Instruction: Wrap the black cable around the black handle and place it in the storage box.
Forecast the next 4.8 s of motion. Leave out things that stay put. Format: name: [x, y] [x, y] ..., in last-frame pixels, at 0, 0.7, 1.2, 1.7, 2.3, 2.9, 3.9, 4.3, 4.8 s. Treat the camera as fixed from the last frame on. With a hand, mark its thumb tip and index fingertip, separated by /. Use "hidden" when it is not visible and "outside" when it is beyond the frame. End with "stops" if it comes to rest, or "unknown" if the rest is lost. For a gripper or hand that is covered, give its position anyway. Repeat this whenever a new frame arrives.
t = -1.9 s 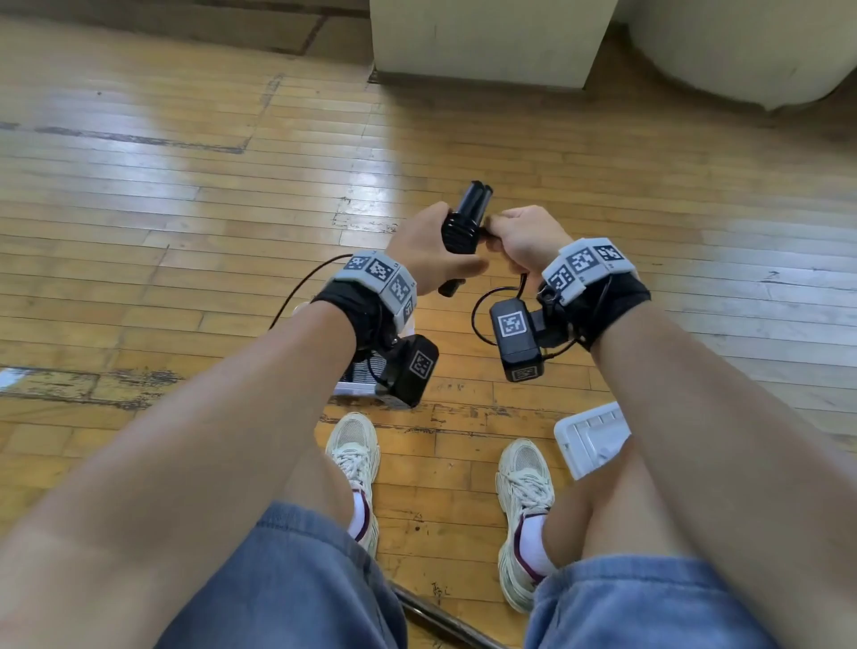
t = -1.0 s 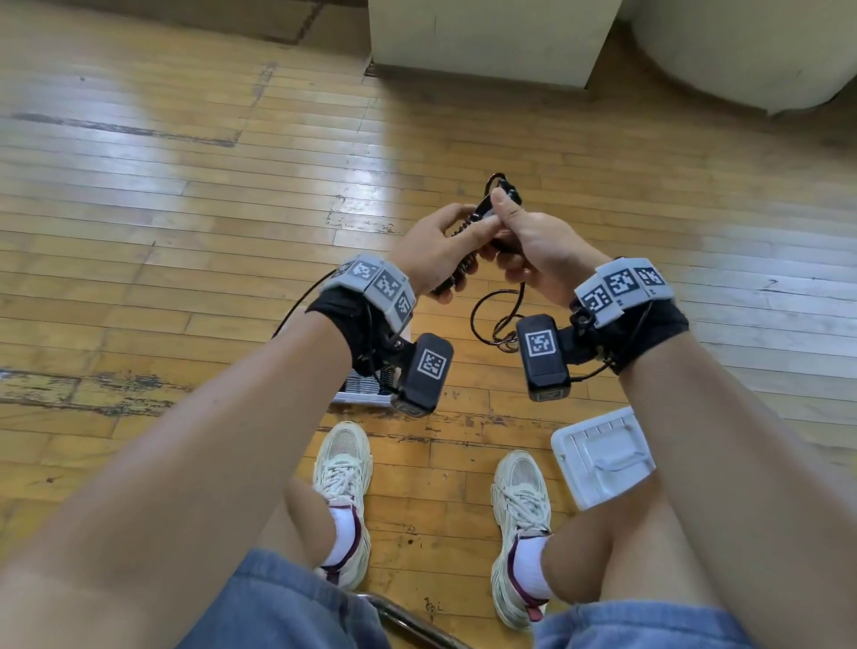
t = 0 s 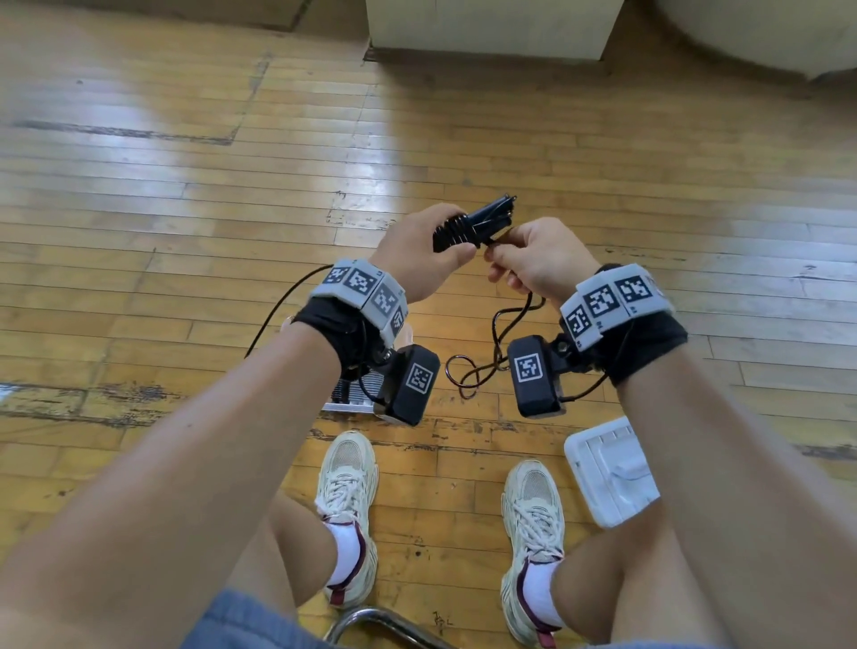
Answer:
black jump rope (handles with cable): [462, 231] [475, 239] [455, 223] [442, 230] [481, 253] [462, 237] [465, 241] [477, 233] [464, 241]
left hand: [471, 241]/[467, 215] [492, 254]/[476, 246] [457, 214]/[466, 217] [456, 235]/[444, 213] [460, 273]/[473, 239] [464, 220]/[472, 225] [456, 251]/[461, 218] [454, 258]/[469, 220] [471, 222]/[472, 234]
right hand: [491, 250]/[486, 258] [493, 208]/[484, 244] [486, 238]/[473, 251] [484, 251]/[477, 271] [488, 229]/[483, 258] [488, 213]/[482, 236] [475, 208]/[468, 263] [492, 202]/[478, 251] [485, 202]/[483, 238]

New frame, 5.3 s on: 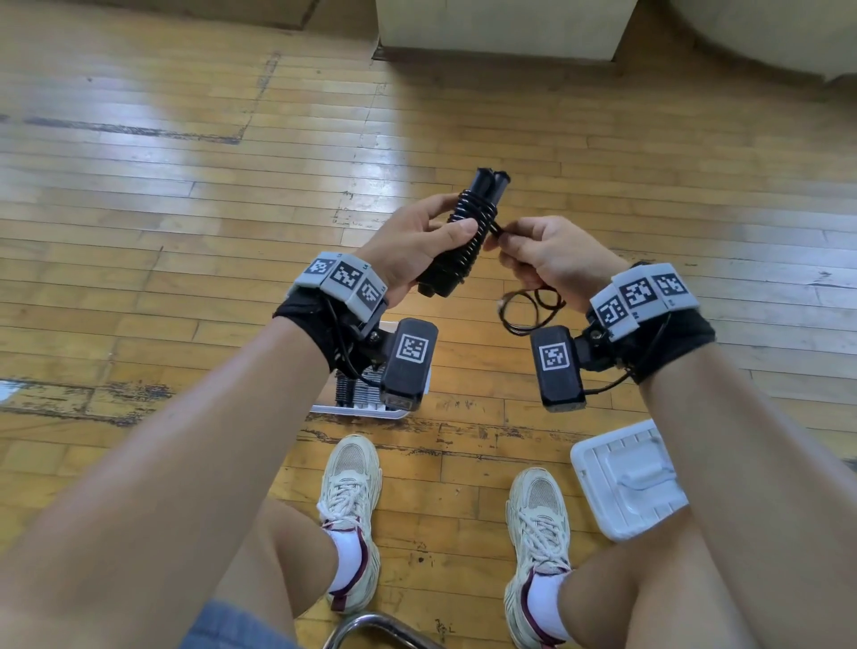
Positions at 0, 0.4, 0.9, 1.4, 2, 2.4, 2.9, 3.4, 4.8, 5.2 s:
black jump rope (handles with cable): [463, 233] [455, 231] [467, 238] [451, 227] [423, 209] [401, 199] [453, 218] [461, 222] [468, 249] [448, 223]
left hand: [470, 230]/[470, 206] [469, 236]/[451, 215] [475, 250]/[467, 219] [466, 235]/[458, 209] [449, 216]/[440, 195] [426, 200]/[413, 184] [477, 231]/[468, 202] [482, 237]/[480, 208] [475, 215]/[489, 246] [459, 218]/[453, 203]
right hand: [499, 240]/[485, 253] [480, 246]/[474, 266] [482, 201]/[480, 241] [466, 211]/[462, 246] [484, 208]/[469, 245] [500, 245]/[498, 268] [492, 282]/[498, 232] [497, 233]/[481, 254] [482, 194]/[491, 251] [491, 237]/[474, 252]

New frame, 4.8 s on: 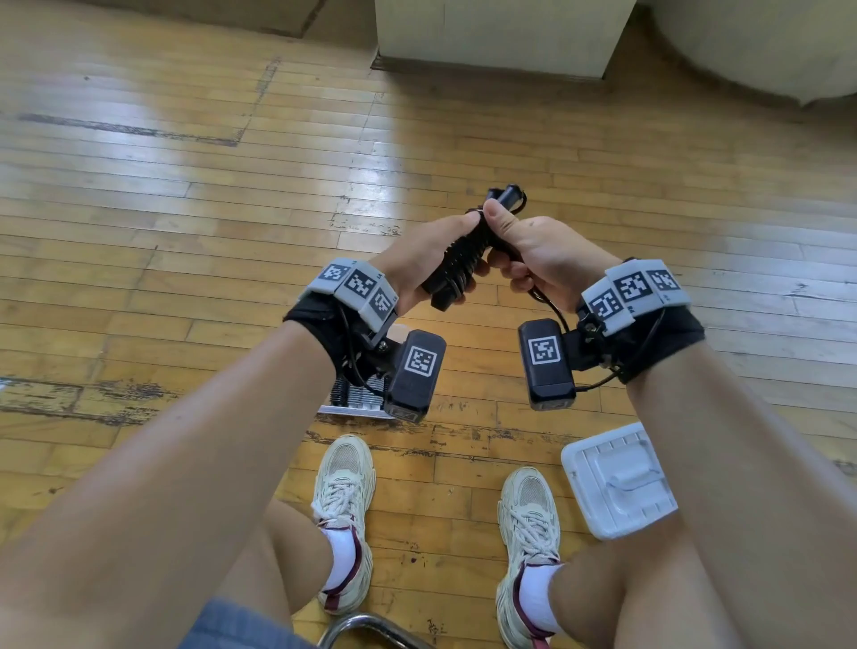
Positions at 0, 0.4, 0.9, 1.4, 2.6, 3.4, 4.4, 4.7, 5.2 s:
black jump rope (handles with cable): [469, 249] [450, 224] [460, 233] [463, 233] [456, 215] [482, 237] [463, 252] [454, 256] [451, 249]
left hand: [476, 216]/[488, 246] [460, 219]/[454, 205] [466, 251]/[448, 220] [478, 239]/[468, 212] [476, 221]/[456, 195] [491, 264]/[480, 223] [488, 261]/[472, 235] [480, 217]/[474, 241] [475, 211]/[461, 223]
right hand: [484, 196]/[491, 250] [490, 238]/[474, 252] [478, 226]/[470, 251] [485, 205]/[483, 241] [495, 256]/[478, 260] [497, 214]/[499, 240] [502, 227]/[498, 228] [517, 194]/[507, 209] [496, 214]/[489, 202]

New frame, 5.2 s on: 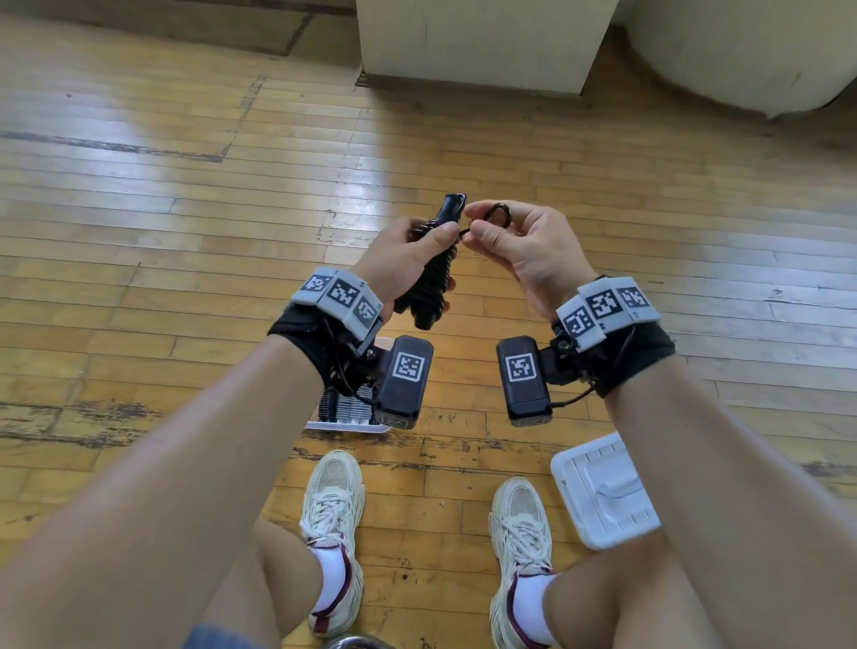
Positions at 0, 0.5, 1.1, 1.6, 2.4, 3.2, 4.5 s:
black jump rope (handles with cable): [433, 265] [422, 274] [432, 270] [433, 264] [425, 280] [423, 279] [414, 284]
left hand: [455, 228]/[442, 239] [447, 238]/[441, 251] [451, 232]/[446, 247] [443, 223]/[446, 243] [448, 251]/[447, 257] [447, 251]/[450, 260] [442, 253]/[443, 263]
right hand: [476, 231]/[469, 219] [454, 237]/[462, 223] [476, 209]/[483, 190] [474, 213]/[475, 198] [463, 226]/[463, 179] [473, 245]/[470, 224] [462, 243]/[455, 224]

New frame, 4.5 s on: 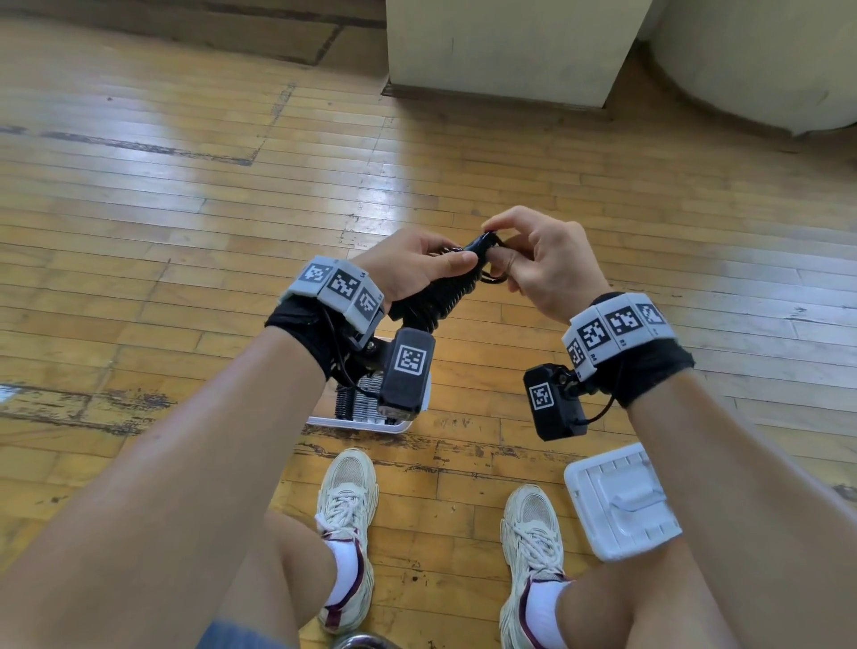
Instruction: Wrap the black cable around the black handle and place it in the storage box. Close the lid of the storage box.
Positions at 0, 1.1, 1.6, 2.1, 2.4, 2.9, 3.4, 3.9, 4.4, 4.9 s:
black jump rope (handles with cable): [443, 286] [426, 289] [451, 289] [428, 285] [429, 280] [372, 322] [353, 366] [346, 384] [394, 389] [394, 389]
left hand: [472, 257]/[471, 267] [459, 266]/[450, 275] [468, 304]/[465, 287] [450, 248]/[438, 244] [425, 243]/[439, 258] [361, 296]/[360, 312] [330, 347]/[327, 355] [327, 369]/[324, 370] [387, 351]/[379, 334] [545, 361]/[538, 335]
right hand: [491, 248]/[485, 229] [468, 231]/[466, 229] [485, 239]/[481, 241] [468, 236]/[459, 229] [408, 294]/[427, 234] [365, 339]/[381, 316] [334, 378]/[354, 372] [356, 390]/[369, 380] [385, 355]/[400, 344] [570, 367]/[587, 343]

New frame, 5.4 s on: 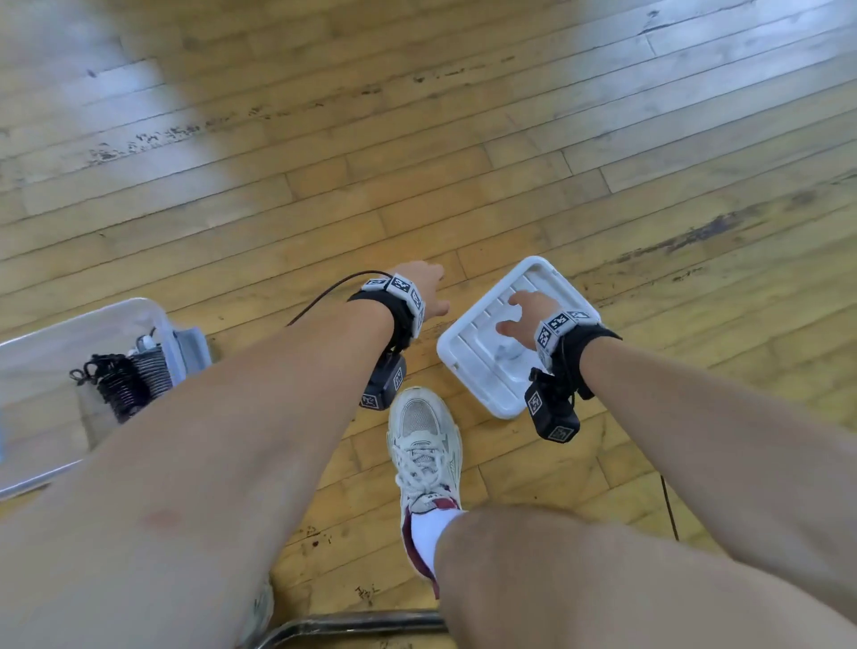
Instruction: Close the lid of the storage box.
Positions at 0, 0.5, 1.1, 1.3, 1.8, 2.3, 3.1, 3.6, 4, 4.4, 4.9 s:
white box lid with gray handle: [514, 336] [517, 338] [464, 271] [427, 221] outside outside [13, 376] [49, 400] [54, 403] [103, 376] [111, 373]
left hand: [449, 302]/[435, 278] [465, 339]/[457, 317] [416, 276]/[401, 285] [378, 243]/[366, 249] [89, 145]/[101, 142] outside outside outside outside [29, 410]/outside [25, 407]/[34, 412]
right hand: [500, 323]/[512, 298] [536, 340]/[537, 323] [490, 264]/[486, 238] [458, 206]/[446, 173] [270, 43]/outside outside/[26, 85] [147, 334]/[155, 303] [162, 354]/[167, 318] [177, 358]/[165, 309] [219, 344]/[207, 293] [222, 345]/[251, 317]

